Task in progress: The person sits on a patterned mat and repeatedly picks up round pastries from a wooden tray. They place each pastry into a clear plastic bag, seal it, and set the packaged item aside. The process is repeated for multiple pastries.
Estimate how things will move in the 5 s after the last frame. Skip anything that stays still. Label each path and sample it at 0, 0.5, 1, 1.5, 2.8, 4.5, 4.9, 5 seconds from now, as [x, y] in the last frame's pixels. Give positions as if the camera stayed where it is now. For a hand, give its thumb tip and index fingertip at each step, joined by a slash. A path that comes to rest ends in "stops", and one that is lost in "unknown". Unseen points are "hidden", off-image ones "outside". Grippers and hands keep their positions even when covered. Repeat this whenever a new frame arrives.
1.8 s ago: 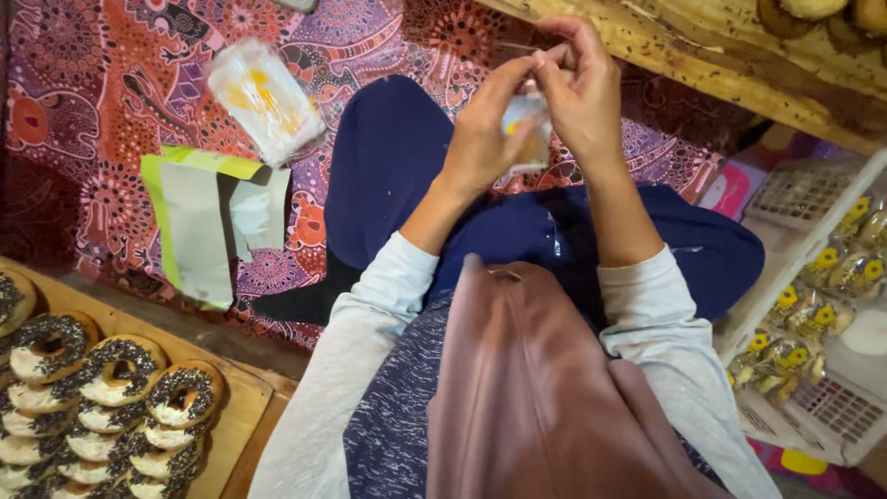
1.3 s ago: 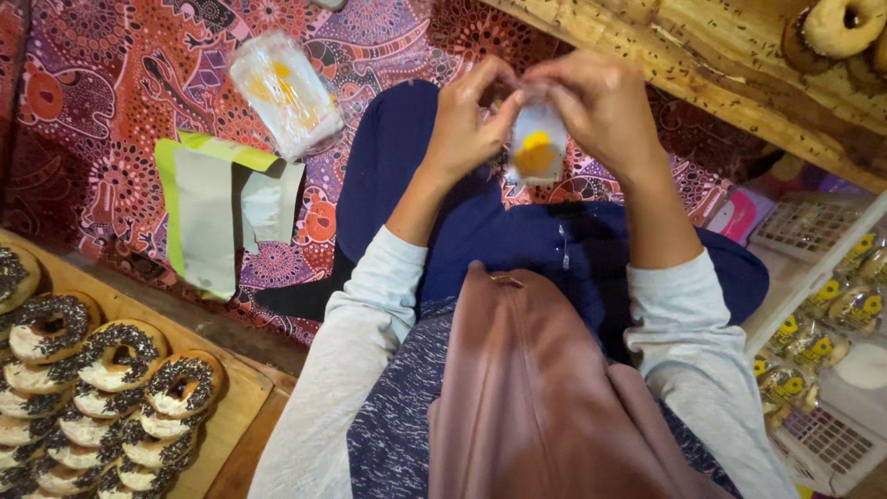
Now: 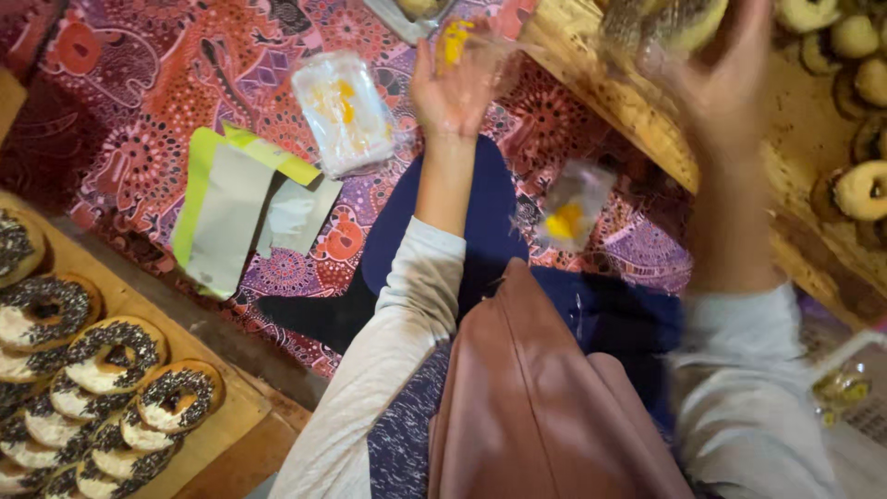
clear plastic bag with yellow logo: [468, 49] [541, 82] [467, 176] [465, 236] [455, 207] hidden hidden hidden
chocolate sprinkle donut: hidden [550, 100] [471, 184] [465, 238] [455, 206] hidden hidden hidden
clear plastic bag with yellow logo: hidden hidden hidden hidden hidden [498, 114] [420, 66] [424, 70]
chocolate sprinkle donut: hidden hidden hidden hidden hidden hidden [591, 49] [539, 98]
left hand: [418, 34]/[454, 15] [534, 123]/[553, 77] [479, 203]/[483, 190] [456, 202]/[465, 194] [430, 245]/[429, 252] [474, 80]/[479, 70] [385, 55]/[412, 47] [387, 56]/[414, 44]

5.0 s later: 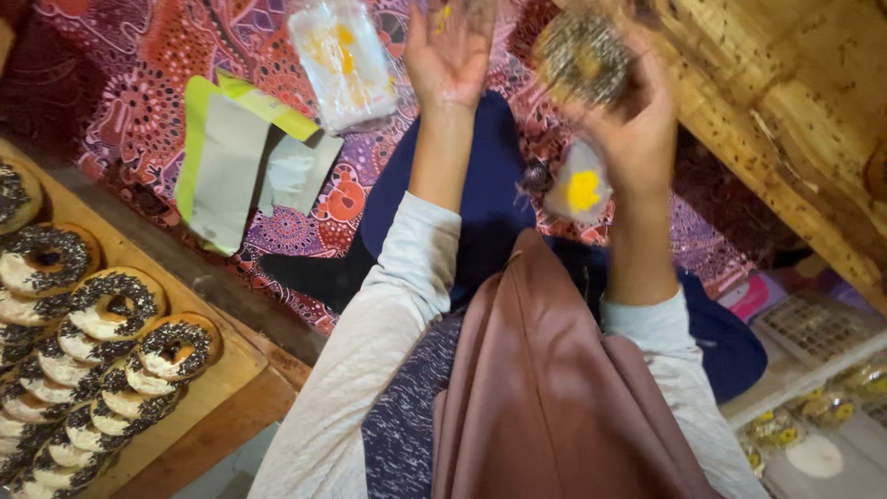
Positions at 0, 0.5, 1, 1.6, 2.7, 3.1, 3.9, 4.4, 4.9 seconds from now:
clear plastic bag with yellow logo: hidden [654, 245] [654, 245] [654, 245] [654, 245] [654, 245] [682, 257] [786, 353] [746, 475]
chocolate sprinkle donut: hidden [654, 245] [654, 245] [654, 245] [654, 245] [654, 245] [682, 254] [786, 353] [744, 476]
clear plastic bag with yellow logo: [452, 21] [581, 94] [504, 227] [535, 234] [521, 202] [604, 228] [660, 231] [789, 321] [735, 475]
chocolate sprinkle donut: [585, 60] [591, 109] [495, 238] [534, 236] [523, 200] [604, 228] [658, 229] [789, 321] [735, 475]
left hand: [410, 3]/outside [574, 146]/[569, 89] [484, 194]/[495, 190] [519, 248]/[517, 216] [495, 217]/[481, 229] [585, 238]/[575, 236] [656, 215]/[666, 220] [757, 345]/[804, 313] [700, 289]/[724, 275]
right hand: [557, 89]/[607, 11] [572, 136]/[625, 75] [522, 229]/[520, 226] [521, 242]/[531, 198] [565, 219]/[566, 227] [630, 220]/[623, 216] [741, 271]/[741, 265] [788, 350]/[752, 316] outside

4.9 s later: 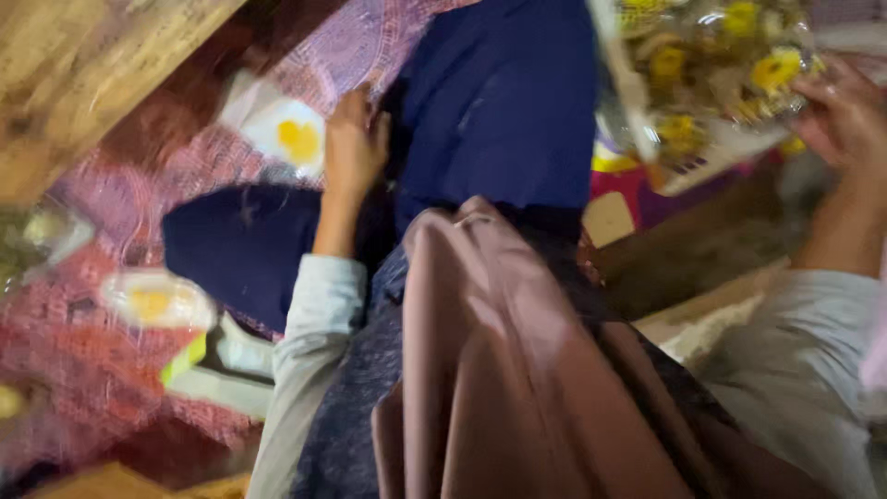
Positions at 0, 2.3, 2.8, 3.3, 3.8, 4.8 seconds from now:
clear plastic bag with yellow logo: hidden outside [177, 14] [242, 238] [276, 275] [236, 251]
chocolate sprinkle donut: hidden hidden [204, 24] [245, 241] [278, 276] [233, 247]
left hand: [391, 114]/[380, 86] outside [115, 70]/outside [214, 269]/[211, 256] [237, 273]/[239, 262] [229, 295]/[238, 291]

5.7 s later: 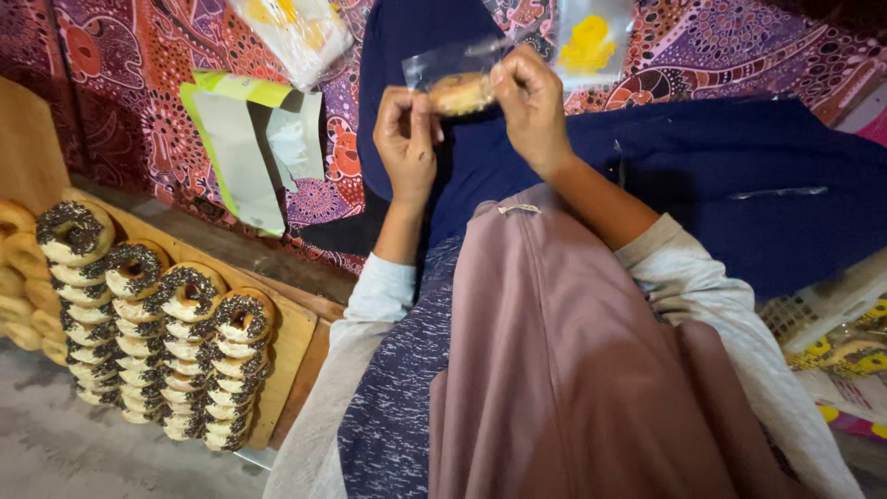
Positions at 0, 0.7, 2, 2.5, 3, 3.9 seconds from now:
clear plastic bag with yellow logo: [455, 83] [504, 64] hidden [735, 66] stops
chocolate sprinkle donut: [460, 94] [504, 61] hidden [735, 65] stops
clear plastic bag with yellow logo: hidden hidden outside outside outside [453, 102]
chocolate sprinkle donut: hidden hidden hidden hidden outside [445, 125]
left hand: [426, 96]/[428, 107] [480, 87]/[475, 99] outside outside outside [421, 66]/[431, 54]
right hand: [495, 72]/[504, 93] outside outside unknown

